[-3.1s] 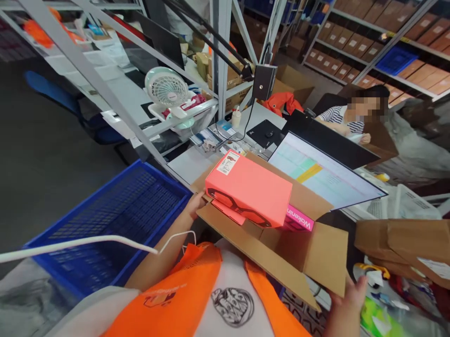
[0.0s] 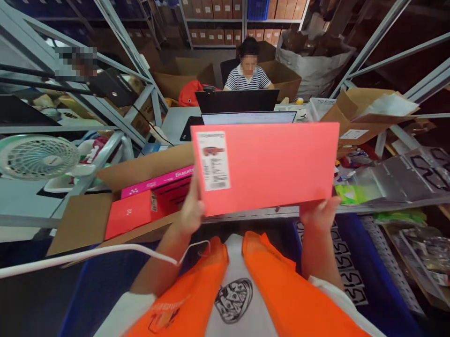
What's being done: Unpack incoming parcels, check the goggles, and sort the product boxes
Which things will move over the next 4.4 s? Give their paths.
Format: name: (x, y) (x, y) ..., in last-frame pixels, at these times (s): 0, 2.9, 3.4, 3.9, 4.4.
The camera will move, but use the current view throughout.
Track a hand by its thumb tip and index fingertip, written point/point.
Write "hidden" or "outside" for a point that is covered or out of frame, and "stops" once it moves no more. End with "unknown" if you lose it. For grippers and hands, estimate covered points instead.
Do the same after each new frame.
coral goggles box: (266, 167) (259, 192) stops
coral goggles box: (131, 214) (131, 214) (99, 202) (127, 211) (140, 206)
handheld barcode scanner: hidden (271, 191) (275, 195) (270, 198) (253, 199)
right hand: (335, 196)/(310, 169) (268, 201)/(272, 198) (271, 200)/(275, 201) (265, 208)/(270, 208) unknown

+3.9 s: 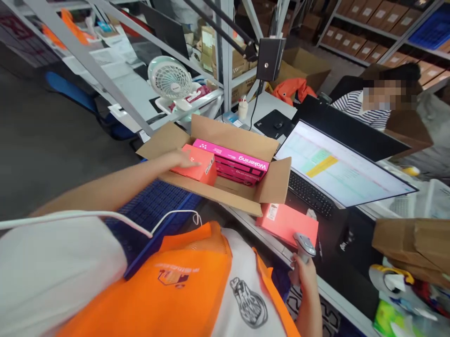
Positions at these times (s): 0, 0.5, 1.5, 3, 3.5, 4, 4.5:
coral goggles box: (198, 164) (197, 164) hidden (200, 167) (198, 166) (170, 162) (163, 173)
handheld barcode scanner: (304, 248) (291, 237) (255, 206) (264, 206) (269, 206) (293, 218) (293, 205)

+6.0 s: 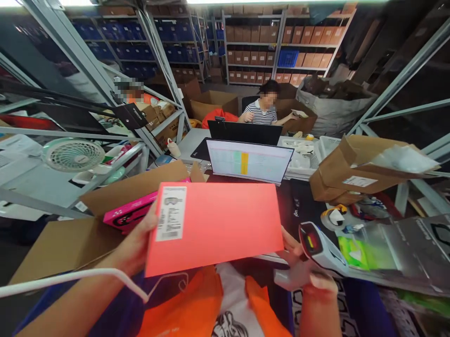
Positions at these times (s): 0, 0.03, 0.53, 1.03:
coral goggles box: (214, 225) (225, 227) (249, 223) (241, 219)
handheld barcode scanner: (316, 255) (326, 259) (298, 237) (281, 218)
left hand: (162, 219)/(174, 194) (175, 222)/(183, 195) (225, 212)/(230, 212) (209, 215)/(214, 207)
right hand: (302, 272)/(280, 243) (305, 272)/(285, 242) (292, 250)/(287, 237) (274, 233)/(273, 231)

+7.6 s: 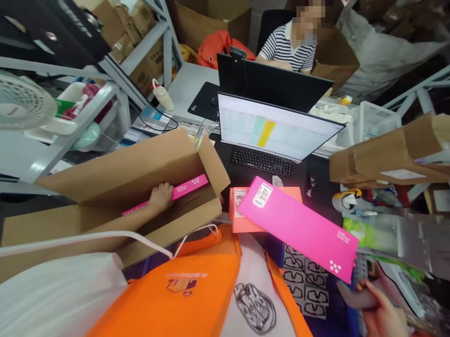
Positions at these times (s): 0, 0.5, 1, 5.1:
handheld barcode scanner: hidden (373, 266) (408, 268) (376, 255)
flat pink Wakening box: (171, 195) (138, 187) (156, 127) hidden
left hand: (172, 195)/(171, 192) (137, 193)/(133, 183) (162, 174)/(148, 123) unknown

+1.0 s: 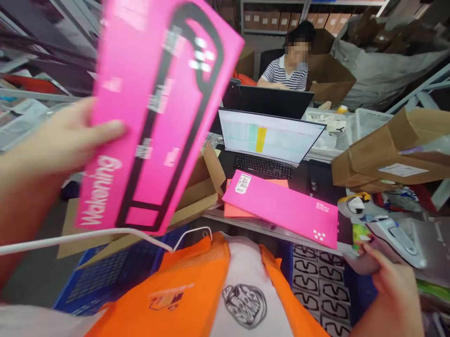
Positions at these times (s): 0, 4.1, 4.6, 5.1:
handheld barcode scanner: (387, 245) (354, 235) (363, 253) hidden
flat pink Wakening box: (158, 112) hidden (219, 176) (275, 198)
right hand: (361, 243)/(366, 238) (351, 241)/(351, 231) (275, 248)/(257, 229) (357, 226)/(344, 212)

